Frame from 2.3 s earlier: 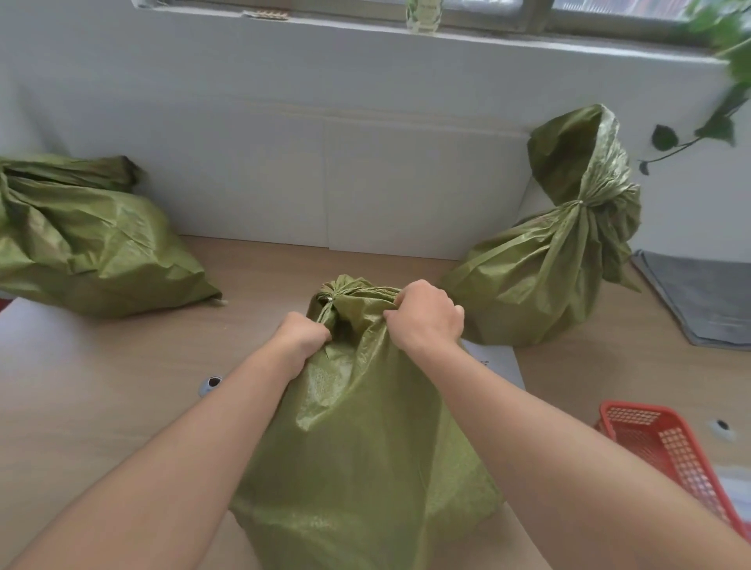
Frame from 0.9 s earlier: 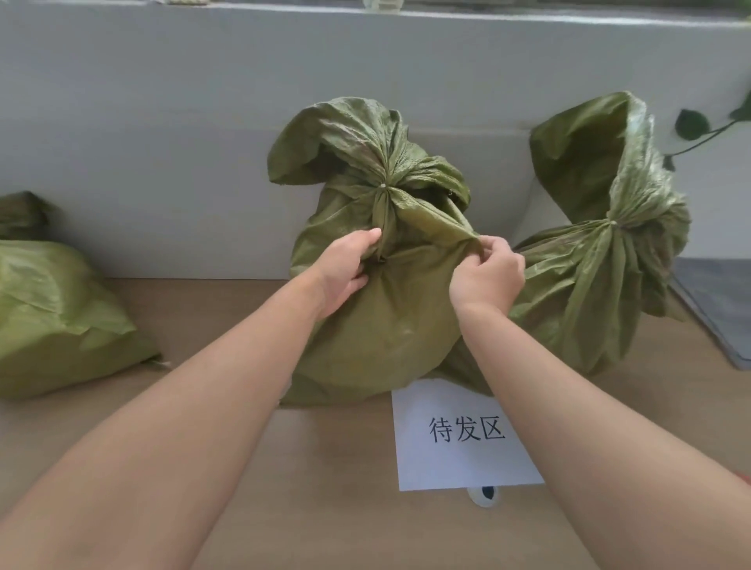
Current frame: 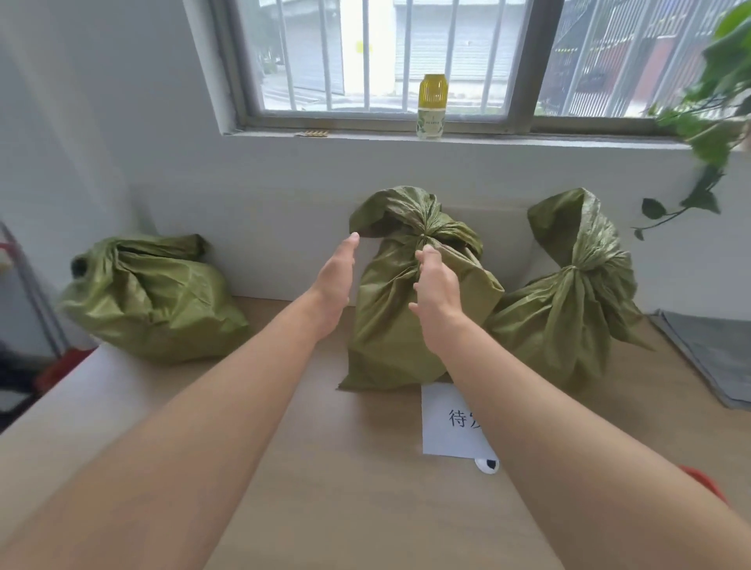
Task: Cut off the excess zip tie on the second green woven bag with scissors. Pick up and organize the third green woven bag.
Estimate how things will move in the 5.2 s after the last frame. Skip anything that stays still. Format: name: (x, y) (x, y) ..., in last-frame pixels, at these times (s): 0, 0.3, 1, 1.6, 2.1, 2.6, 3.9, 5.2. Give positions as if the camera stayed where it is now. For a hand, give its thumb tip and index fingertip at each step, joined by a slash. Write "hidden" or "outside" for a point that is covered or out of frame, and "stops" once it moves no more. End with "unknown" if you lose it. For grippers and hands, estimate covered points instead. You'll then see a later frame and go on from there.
green woven bag: (155, 300) (155, 300) (155, 300) (155, 300) (155, 300) (165, 304) (89, 376) (314, 552)
left hand: (357, 235)/(356, 238) (258, 255)/(269, 259) outside outside (16, 256)/(49, 268) (62, 256)/(88, 264) outside (189, 450)/(206, 458)
right hand: (427, 249)/(415, 254) (336, 263)/(330, 268) outside (20, 272)/(33, 280) (54, 261)/(58, 272) (81, 273)/(119, 262) (48, 263)/(44, 267) (295, 561)/(335, 512)

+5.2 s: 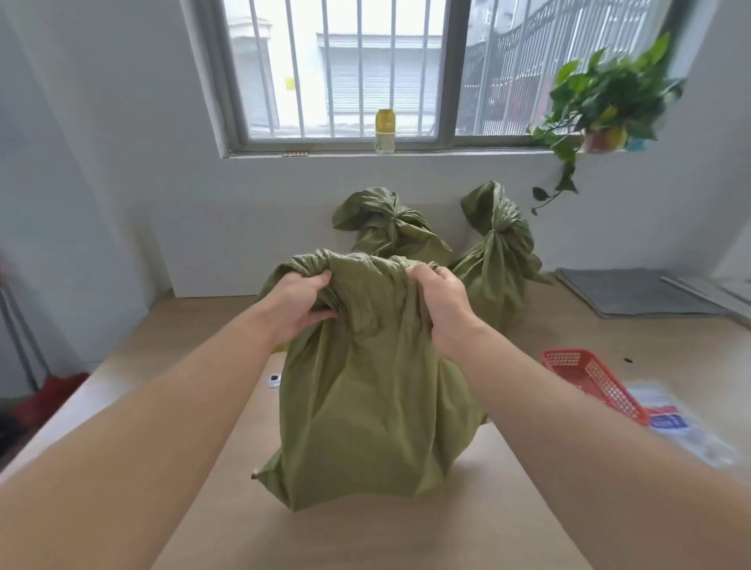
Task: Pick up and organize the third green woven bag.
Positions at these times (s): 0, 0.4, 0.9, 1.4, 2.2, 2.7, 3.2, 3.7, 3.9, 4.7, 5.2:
green woven bag: (366, 388) (433, 367) (454, 403) (455, 374) (437, 329) (453, 340) (451, 336) (456, 357) (457, 364) (454, 374) (461, 385)
left hand: (331, 275)/(340, 275) (407, 268)/(412, 269) (435, 321)/(439, 319) (408, 275)/(411, 268) (321, 249)/(315, 230) (392, 300)/(403, 289) (363, 245)/(375, 268) (393, 256)/(390, 257) (390, 254)/(388, 258) (413, 278)/(418, 268) (466, 307)/(453, 277)
right hand: (403, 264)/(404, 273) (504, 250)/(507, 260) (553, 292)/(531, 319) (540, 270)/(531, 267) (574, 246)/(594, 222) (598, 229)/(574, 248) (604, 216)/(584, 239) (589, 228)/(576, 234) (569, 236)/(566, 241) (563, 244)/(552, 246) (535, 262)/(536, 258)

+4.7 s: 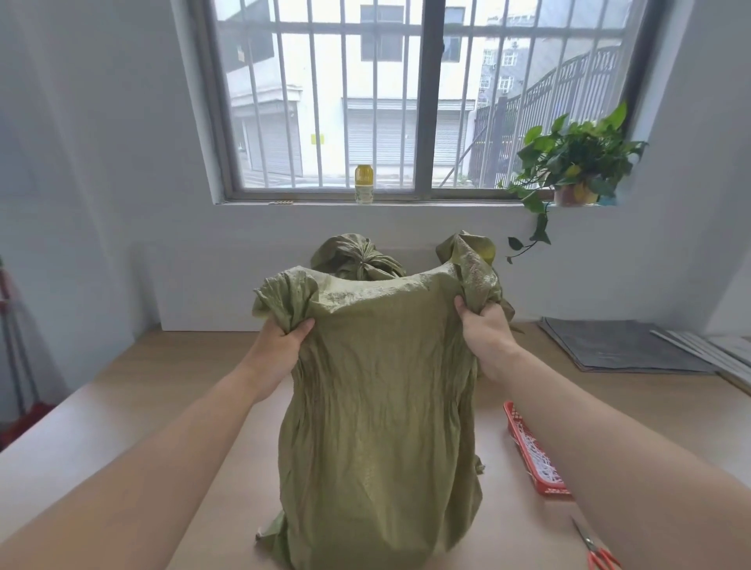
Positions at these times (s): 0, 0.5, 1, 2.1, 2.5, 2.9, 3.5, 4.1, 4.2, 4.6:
green woven bag: (379, 417) (379, 425) (377, 423) (379, 425) (380, 424) (381, 425) (383, 429) (381, 439) (381, 439) (376, 446)
left hand: (312, 317)/(321, 309) (355, 347)/(350, 318) (338, 318)/(343, 310) (366, 315)/(368, 308) (367, 308)/(366, 311) (377, 316)/(379, 315) (378, 303)/(404, 306) (384, 305)/(411, 318) (379, 309)/(404, 323) (404, 413)/(396, 362)
right hand: (459, 291)/(458, 292) (418, 307)/(428, 303) (412, 320)/(420, 308) (394, 323)/(389, 313) (395, 327)/(391, 327) (381, 328)/(377, 332) (372, 347)/(369, 358) (372, 347)/(373, 348) (372, 349)/(368, 354) (366, 331)/(382, 333)

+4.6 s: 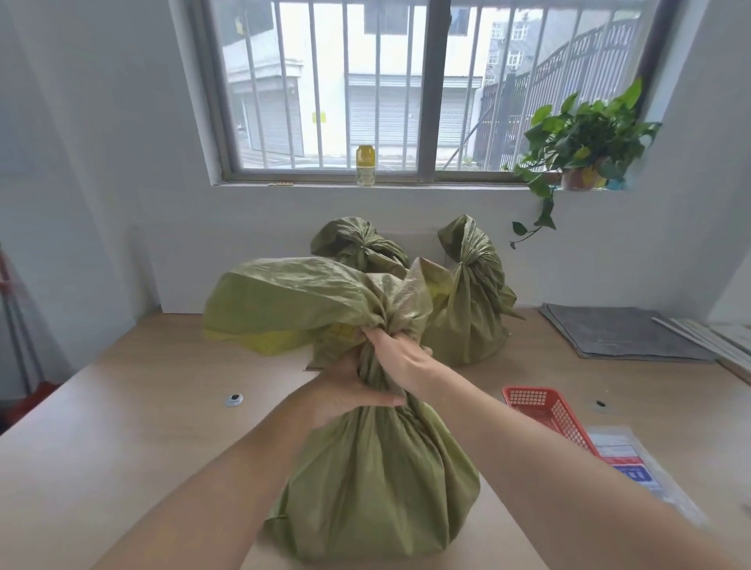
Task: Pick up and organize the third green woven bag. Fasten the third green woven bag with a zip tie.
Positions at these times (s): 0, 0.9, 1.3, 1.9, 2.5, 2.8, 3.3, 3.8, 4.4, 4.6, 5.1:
green woven bag: (373, 435) (384, 443) (394, 442) (401, 463) (435, 483) (468, 496) (525, 529) (535, 524) (552, 516) (551, 517) (564, 517)
left hand: (402, 403)/(395, 350) (390, 428)/(383, 441) (389, 430)/(390, 438) (380, 411)/(382, 418) (467, 444)/(463, 446) (537, 462)/(516, 476) (607, 506)/(586, 522) (638, 517)/(606, 533) (631, 519)/(599, 530) (630, 518)/(599, 527) (636, 515)/(585, 511)
right hand: (364, 320)/(381, 321) (381, 347)/(375, 344) (400, 335)/(397, 344) (464, 370)/(451, 383) (565, 440)/(539, 443) (620, 468)/(597, 469) (679, 511)/(653, 499) (712, 555)/(696, 539) (687, 569)/(676, 552) outside/(680, 562) (682, 551)/(679, 554)

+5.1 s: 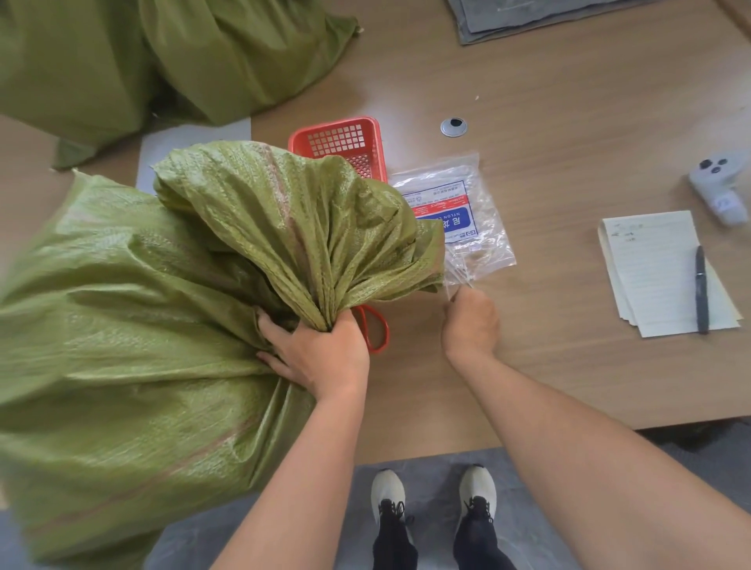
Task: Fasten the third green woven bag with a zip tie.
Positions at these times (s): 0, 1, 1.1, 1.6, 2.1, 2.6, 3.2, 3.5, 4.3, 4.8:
green woven bag: (176, 341) (96, 376) (72, 380) outside outside outside outside outside outside outside
white zip tie: (458, 282) (414, 300) (383, 306) (92, 292) outside outside outside hidden hidden outside
left hand: (335, 301)/(278, 306) (243, 288)/(244, 303) (214, 285)/(226, 299) outside outside outside outside outside outside outside
right hand: (459, 305)/(458, 307) (419, 308)/(418, 317) (390, 311)/(392, 323) (128, 307)/(115, 327) outside outside outside outside outside outside

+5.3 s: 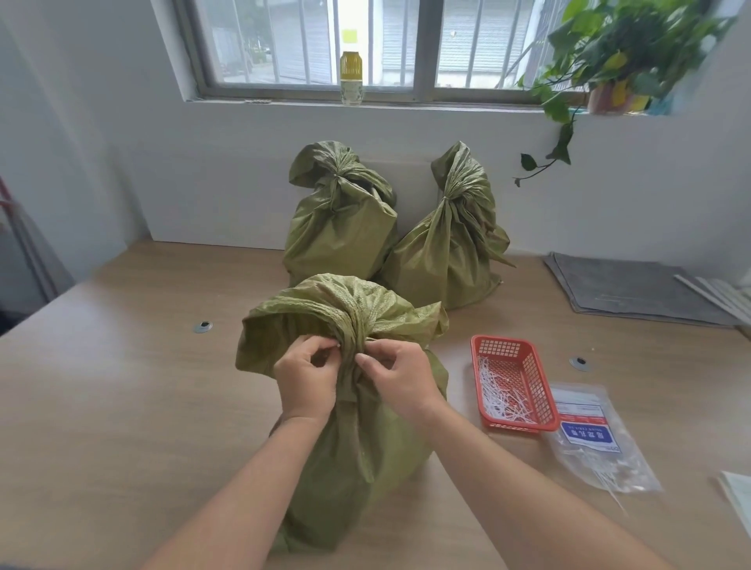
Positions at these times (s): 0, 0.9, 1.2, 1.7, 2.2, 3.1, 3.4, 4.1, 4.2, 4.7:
white zip tie: (349, 351) (327, 372) (339, 354) (347, 346) (346, 344) (354, 346) stops
left hand: (335, 352)/(338, 348) (345, 364)/(334, 368) (349, 356)/(345, 357) (345, 352)/(343, 347) (345, 352)/(345, 346) (347, 351)/(353, 349) (351, 351)/(355, 351) (347, 345)/(348, 348) (344, 342)/(348, 345) (353, 334)/(348, 358)
right hand: (358, 358)/(357, 360) (343, 368)/(332, 378) (351, 347)/(341, 353) (356, 346)/(351, 346) (356, 346)/(351, 345) (359, 344)/(360, 337) (357, 346)/(357, 346) (360, 355)/(362, 355) (361, 351)/(364, 353) (363, 349)/(367, 350)

